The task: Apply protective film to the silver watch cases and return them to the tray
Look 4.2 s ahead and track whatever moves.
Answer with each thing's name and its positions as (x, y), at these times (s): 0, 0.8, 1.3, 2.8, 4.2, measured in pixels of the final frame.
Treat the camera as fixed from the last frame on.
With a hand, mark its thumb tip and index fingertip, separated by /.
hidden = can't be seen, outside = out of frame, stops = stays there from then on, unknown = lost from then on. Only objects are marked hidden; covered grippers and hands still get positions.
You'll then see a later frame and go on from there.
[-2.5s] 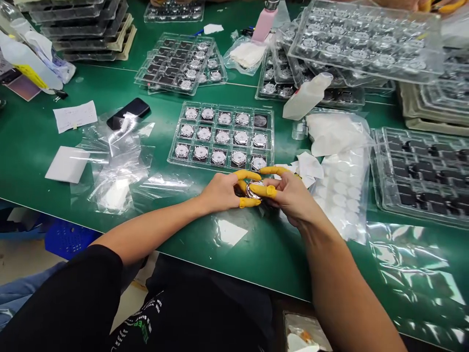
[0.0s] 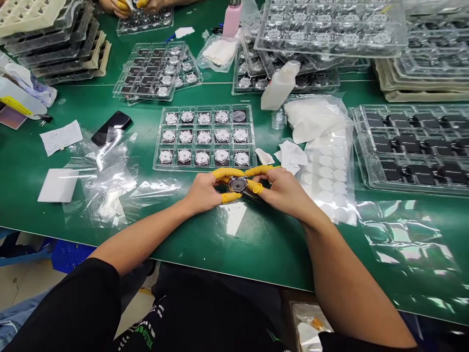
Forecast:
small yellow paper pad: hidden hidden (281, 172) (282, 173) (246, 181)
left hand: (240, 197)/(242, 176) (239, 195)/(237, 172) (238, 197)/(239, 173) (239, 196)/(238, 173) (236, 192)/(233, 170)
right hand: (248, 183)/(248, 187) (247, 176)/(249, 177) (237, 180)/(240, 180) (291, 179)/(287, 176) (247, 178)/(249, 181)

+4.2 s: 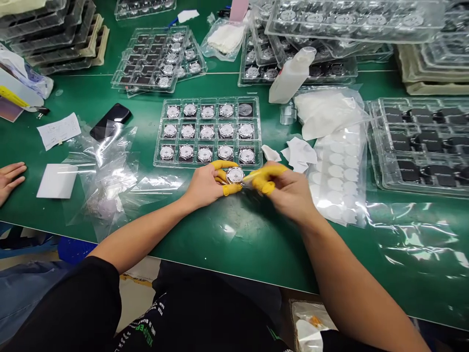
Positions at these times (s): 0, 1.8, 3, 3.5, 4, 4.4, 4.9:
silver watch case: (235, 175) (236, 177) (238, 98) (244, 91) hidden hidden hidden
clear tray full of watch cases: (208, 132) (208, 132) (201, 128) (205, 123) outside outside outside
small clear film sheet: (243, 198) (236, 216) stops
small yellow paper pad: (251, 180) hidden hidden hidden (281, 170) stops
left hand: (240, 191)/(236, 167) (242, 191)/(243, 166) (238, 192)/(244, 176) (238, 196)/(247, 184) (238, 196)/(245, 188) (238, 194)/(246, 187) (241, 198)/(248, 192)

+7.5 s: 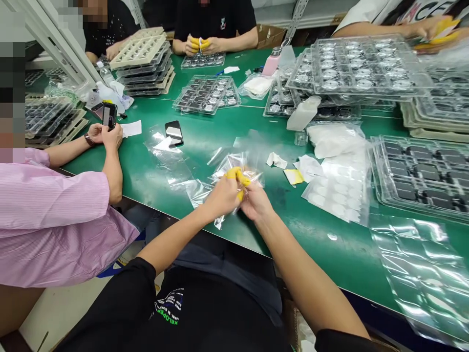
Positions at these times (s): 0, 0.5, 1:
bunch of clear film sheets: (236, 171) (245, 171) (271, 170)
loose clear film sheet: (187, 181) (182, 183) (212, 191)
left hand: (241, 191)/(244, 176) (190, 173)/(169, 155) (213, 179)/(200, 167)
right hand: (236, 176)/(237, 168) (251, 172)/(257, 161) (271, 176)/(282, 162)

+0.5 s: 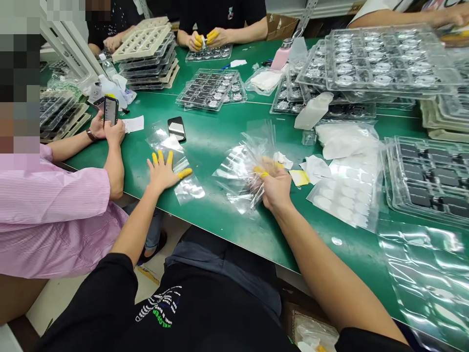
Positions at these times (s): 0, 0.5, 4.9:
bunch of clear film sheets: (248, 171) (275, 170) hidden
loose clear film sheet: (183, 182) (212, 190) hidden
left hand: (191, 171)/(171, 152) (215, 178)/(202, 165) (285, 192)/(288, 190)
right hand: (254, 172)/(260, 160) (275, 176)/(287, 163) unknown

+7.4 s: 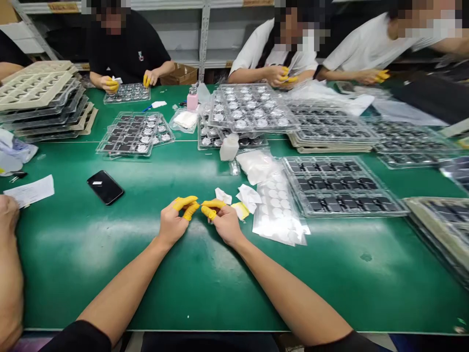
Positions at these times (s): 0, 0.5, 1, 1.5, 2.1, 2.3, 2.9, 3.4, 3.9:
left hand: (197, 207)/(196, 201) (196, 207)/(194, 203) (206, 215)/(204, 205) (204, 210)/(204, 205) (197, 209)/(201, 208) (201, 209)/(203, 206) (202, 214)/(200, 215) (209, 221)/(201, 203) (207, 213)/(204, 212)
right hand: (200, 210)/(202, 209) (198, 210)/(200, 206) (206, 206)/(205, 205) (205, 211)/(206, 207) (204, 210)/(203, 209) (205, 208)/(205, 208) (201, 214)/(205, 217) (200, 221)/(199, 216) (201, 218)/(210, 211)

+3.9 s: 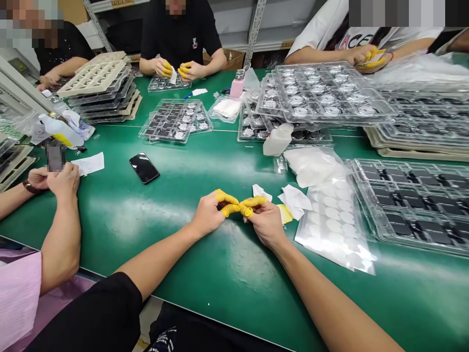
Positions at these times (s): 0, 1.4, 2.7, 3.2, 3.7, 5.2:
clear tray with black pads and five watch cases: (169, 120) (169, 120) (169, 120) (171, 117) (198, 129) (220, 149)
left hand: (241, 207)/(238, 206) (248, 215)/(249, 212) (199, 176)/(201, 169) (185, 136)/(180, 137) (202, 167)/(186, 157) (177, 174)/(178, 156)

